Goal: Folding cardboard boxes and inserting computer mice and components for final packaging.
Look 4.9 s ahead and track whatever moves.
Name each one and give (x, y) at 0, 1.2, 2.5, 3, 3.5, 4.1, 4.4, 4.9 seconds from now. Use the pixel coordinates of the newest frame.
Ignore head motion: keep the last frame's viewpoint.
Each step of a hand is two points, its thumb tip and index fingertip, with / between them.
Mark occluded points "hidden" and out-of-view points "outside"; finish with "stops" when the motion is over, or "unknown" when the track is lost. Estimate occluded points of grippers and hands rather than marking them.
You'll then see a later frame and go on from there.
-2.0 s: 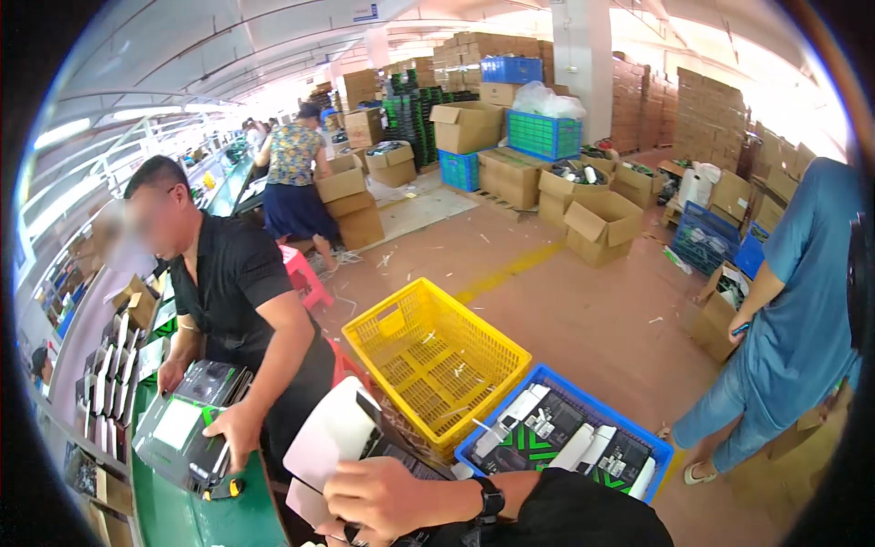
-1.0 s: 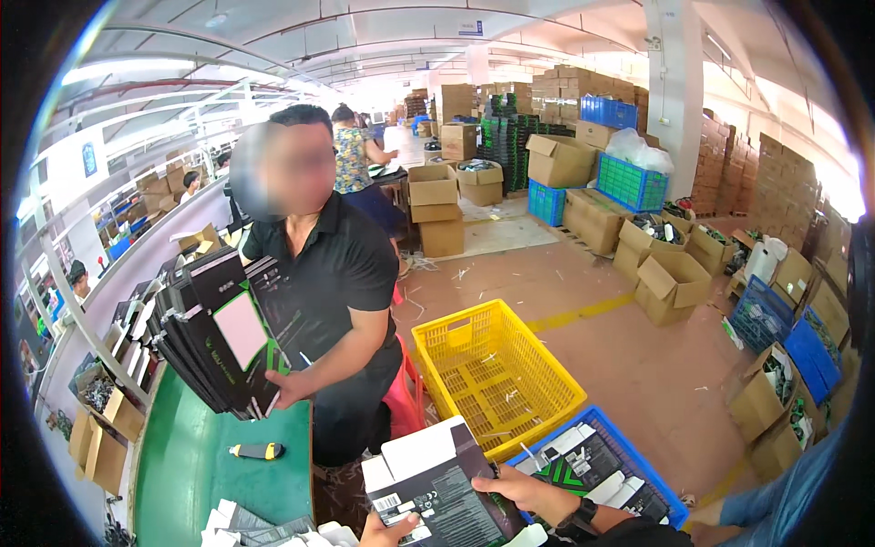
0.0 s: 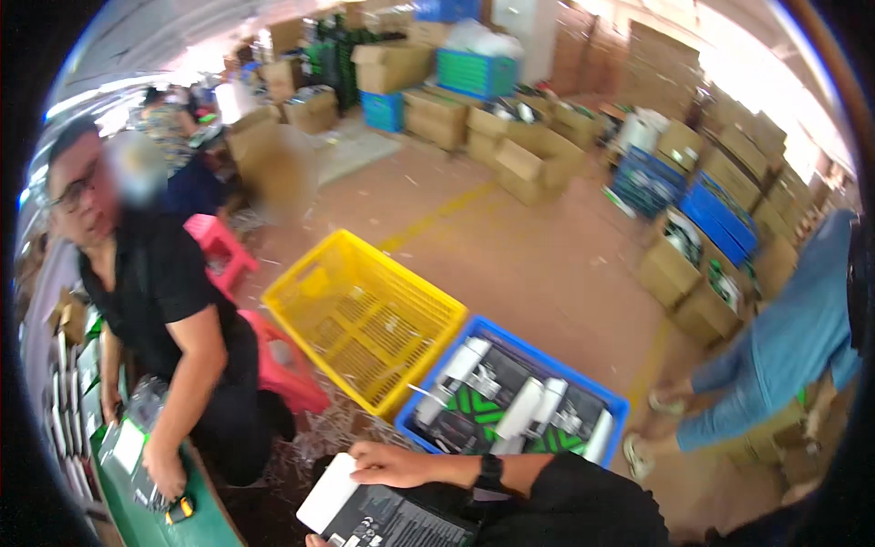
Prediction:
black and green mouse box: (383, 520) outside outside outside outside outside outside hidden
small dark hand tool: hidden (379, 486) (392, 498) (390, 479) (384, 438) (351, 505) hidden hidden
left hand: (314, 542)/(322, 527) outside outside outside unknown
right hand: (355, 483)/(362, 480) (358, 511)/(359, 508) (373, 519)/(368, 521) (375, 502)/(369, 497) (369, 448)/(361, 451) (344, 520)/(341, 516) (355, 518)/(350, 513) (355, 513)/(367, 507)

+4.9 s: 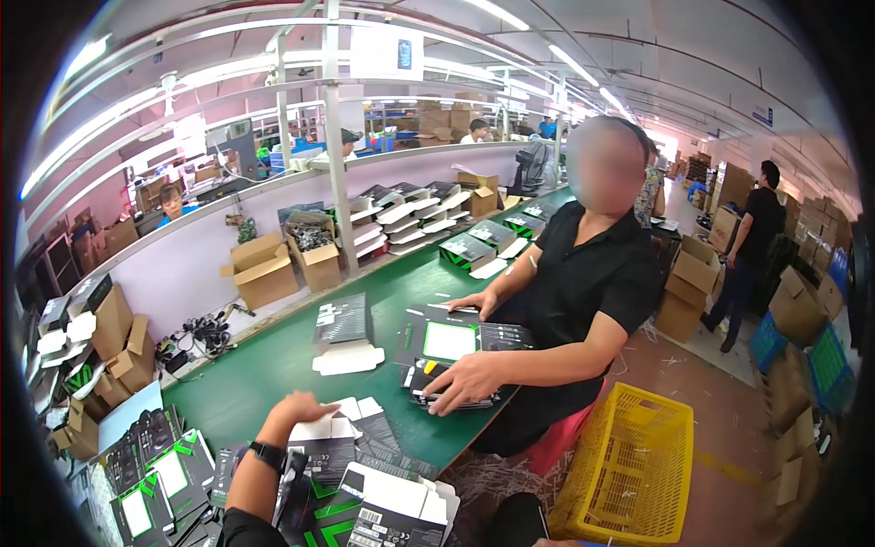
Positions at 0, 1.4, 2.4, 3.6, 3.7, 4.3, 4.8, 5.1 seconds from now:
black and green mouse box: (390, 513) (387, 538) outside (414, 499) (416, 496) (418, 512) (392, 484) (387, 489)
left hand: (338, 405)/(309, 391) (392, 529)/(366, 504) outside/(483, 529) (457, 525)/(453, 535) (459, 527)/(455, 536) (475, 534)/(470, 541) (465, 520)/(456, 526) (462, 521)/(451, 527)
right hand: (538, 546)/outside (545, 536)/(552, 531) (489, 527)/(504, 522) (540, 431)/(554, 429) (543, 432)/(556, 430) (524, 462)/(548, 457) (539, 456)/(550, 459) (532, 450)/(543, 450)

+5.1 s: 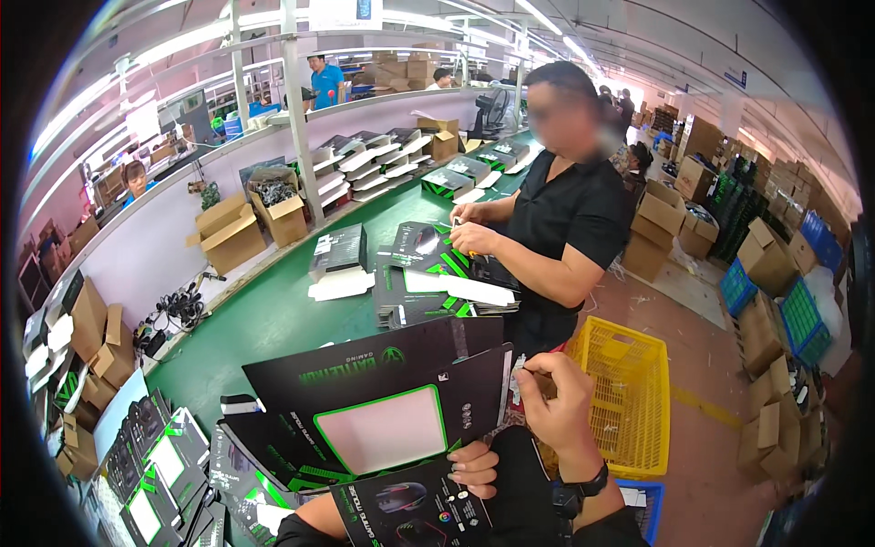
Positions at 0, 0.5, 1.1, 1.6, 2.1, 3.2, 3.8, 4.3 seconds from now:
black and green mouse box: (380, 427) (376, 424) (379, 422) (368, 398) (473, 438) (507, 400) hidden hidden
left hand: (458, 455)/(449, 462) (457, 453)/(447, 459) (456, 463)/(449, 465) (387, 385)/(388, 398) (446, 411)/(437, 411) (491, 426)/(478, 383) (506, 439)/(509, 418) (509, 440)/(496, 395)
right hand: (519, 371)/(530, 369) (518, 371)/(530, 368) (493, 396)/(517, 391) (485, 411)/(508, 398) (519, 414)/(534, 403) (567, 396)/(585, 377) (551, 440)/(537, 441) (537, 432)/(534, 425)

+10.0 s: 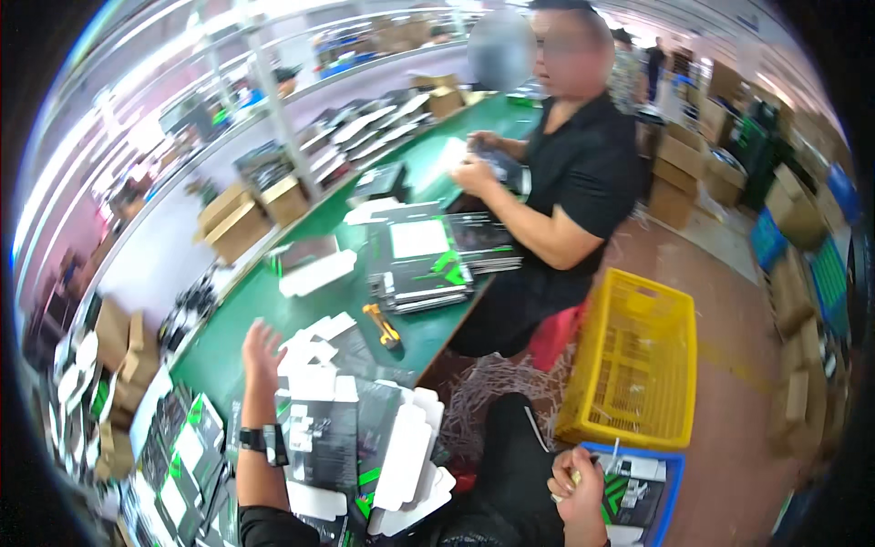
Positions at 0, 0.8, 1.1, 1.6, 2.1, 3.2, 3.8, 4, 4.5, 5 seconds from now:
black and green mouse box: (309, 263) (304, 230) stops
black and green mouse box: (312, 438) (312, 438) (312, 438) (309, 425) (419, 455) (503, 485) hidden hidden hidden (416, 399)
left hand: (259, 324)/(265, 324) (304, 424)/(258, 371) (298, 454)/(268, 400) (291, 420)/(269, 376) (425, 440)/(413, 416) (419, 450)/(438, 431) unknown
right hand: (576, 452)/(574, 461) (539, 459)/(539, 467) (519, 454)/(520, 466) (511, 456)/(516, 469) (493, 454)/(506, 447) (437, 451)/(443, 434) (566, 414)/(580, 415) (535, 413)/(545, 412) (526, 356)/(540, 357) (512, 326)/(521, 329)

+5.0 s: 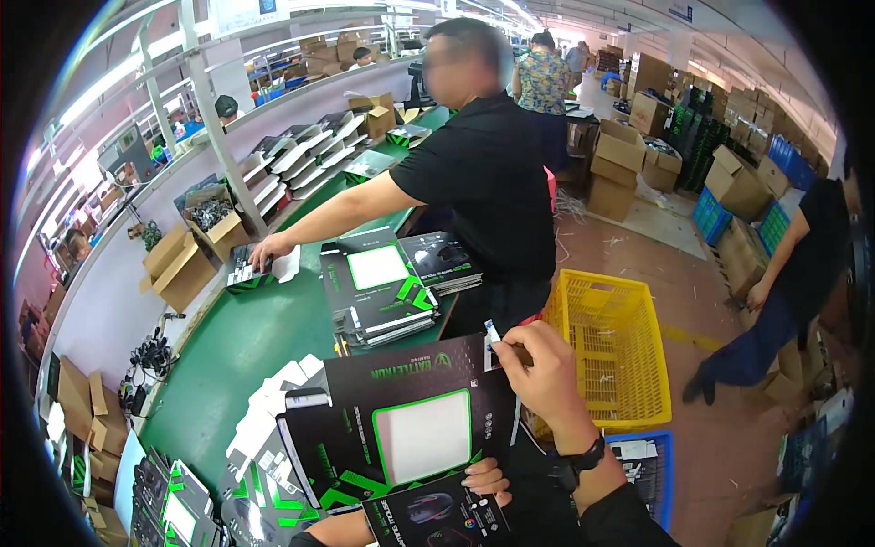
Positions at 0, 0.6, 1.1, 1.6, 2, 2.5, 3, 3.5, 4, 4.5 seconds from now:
black and green mouse box: (413, 431) (414, 433) (396, 429) (377, 425) (380, 428) (368, 417) (417, 405) (448, 455) (487, 438) (475, 414)
small dark hand tool: hidden (508, 364) (511, 371) (513, 379) (515, 384) (486, 407) hidden hidden hidden (495, 452)
right hand: (500, 341)/(511, 343) (486, 359)/(504, 353) (477, 409)/(491, 411) (496, 367)/(511, 367) (493, 383)/(515, 378) (471, 401)/(489, 399) (500, 419)/(512, 403) (517, 438)/(533, 405) (476, 434)/(519, 431) (471, 429)/(492, 428)

